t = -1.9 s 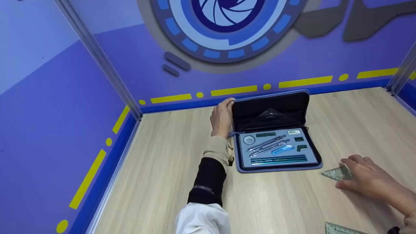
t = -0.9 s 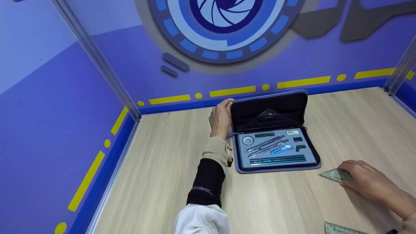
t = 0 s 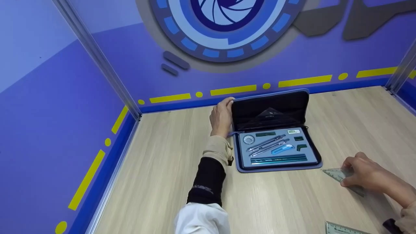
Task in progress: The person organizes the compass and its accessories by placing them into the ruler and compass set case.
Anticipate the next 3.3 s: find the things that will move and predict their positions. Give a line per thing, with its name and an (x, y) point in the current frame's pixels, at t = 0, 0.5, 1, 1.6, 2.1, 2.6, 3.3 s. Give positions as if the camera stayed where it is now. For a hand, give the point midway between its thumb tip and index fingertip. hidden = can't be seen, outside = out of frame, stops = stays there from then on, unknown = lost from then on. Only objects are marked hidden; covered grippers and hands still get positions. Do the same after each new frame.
pointed green transparent set square: (343, 178) (353, 175) (334, 148) (295, 122) (271, 114) (256, 111) hidden
right hand: (345, 179) (352, 171) (336, 145) (302, 120) (277, 112) (262, 110) (253, 112)

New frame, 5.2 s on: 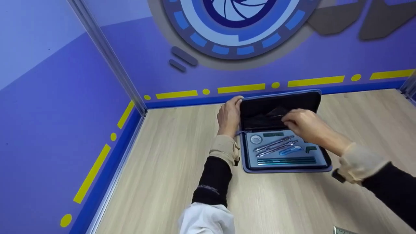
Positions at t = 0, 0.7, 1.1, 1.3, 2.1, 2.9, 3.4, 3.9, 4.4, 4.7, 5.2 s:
green transparent triangular ruler: (343, 231) (343, 231) (343, 231) (343, 231) (343, 231) (338, 232) (336, 233) (334, 233) (330, 232) (327, 212) (319, 151)
right hand: (285, 124) (322, 155) (339, 189) (342, 205) outside outside outside outside outside (329, 215) (325, 153)

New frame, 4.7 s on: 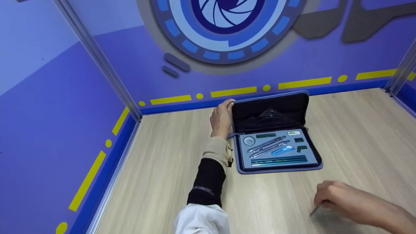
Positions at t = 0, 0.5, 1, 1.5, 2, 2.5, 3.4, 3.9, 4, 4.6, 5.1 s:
green transparent triangular ruler: (317, 208) (307, 149) (284, 114) (272, 113) (269, 113) (269, 113) (271, 114) hidden hidden hidden hidden
left hand: (237, 104) (237, 104) (237, 104) (237, 104) (237, 104) (237, 104) (237, 104) (237, 104) (237, 104) (237, 110) (237, 118)
right hand: (320, 211) (314, 151) (289, 113) (278, 110) (275, 109) (277, 111) (279, 111) (297, 96) (299, 97) (303, 101) (307, 109)

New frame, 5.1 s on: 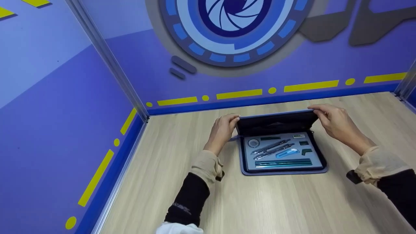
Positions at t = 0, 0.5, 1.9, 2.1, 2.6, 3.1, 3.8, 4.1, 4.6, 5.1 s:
blue zippered compass set case: (280, 142) (280, 147) (281, 151) stops
left hand: (241, 120) (243, 132) (252, 167) (258, 167) (270, 168) stops
right hand: (312, 112) (316, 123) (320, 165) (318, 166) (317, 166) (319, 143) (317, 131) (315, 132) (316, 135) (324, 143)

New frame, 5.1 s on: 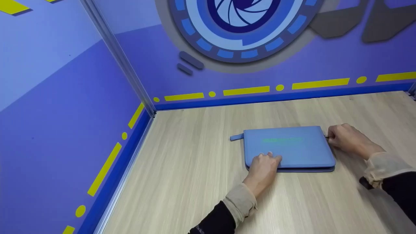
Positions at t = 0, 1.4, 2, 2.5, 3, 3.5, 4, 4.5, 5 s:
left hand: (275, 164) (275, 163) (276, 164) (275, 164) (277, 166) (284, 171) (293, 172) (291, 173) (283, 173)
right hand: (332, 142) (333, 178) (303, 179) (295, 179) (293, 175) (308, 164) stops

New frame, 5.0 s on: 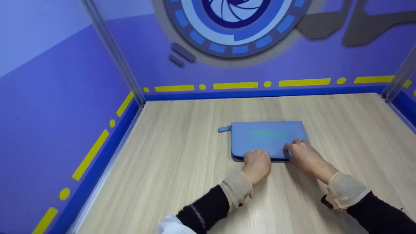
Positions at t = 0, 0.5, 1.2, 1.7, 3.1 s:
left hand: (266, 163) (237, 163) (228, 152) (229, 144) (229, 129)

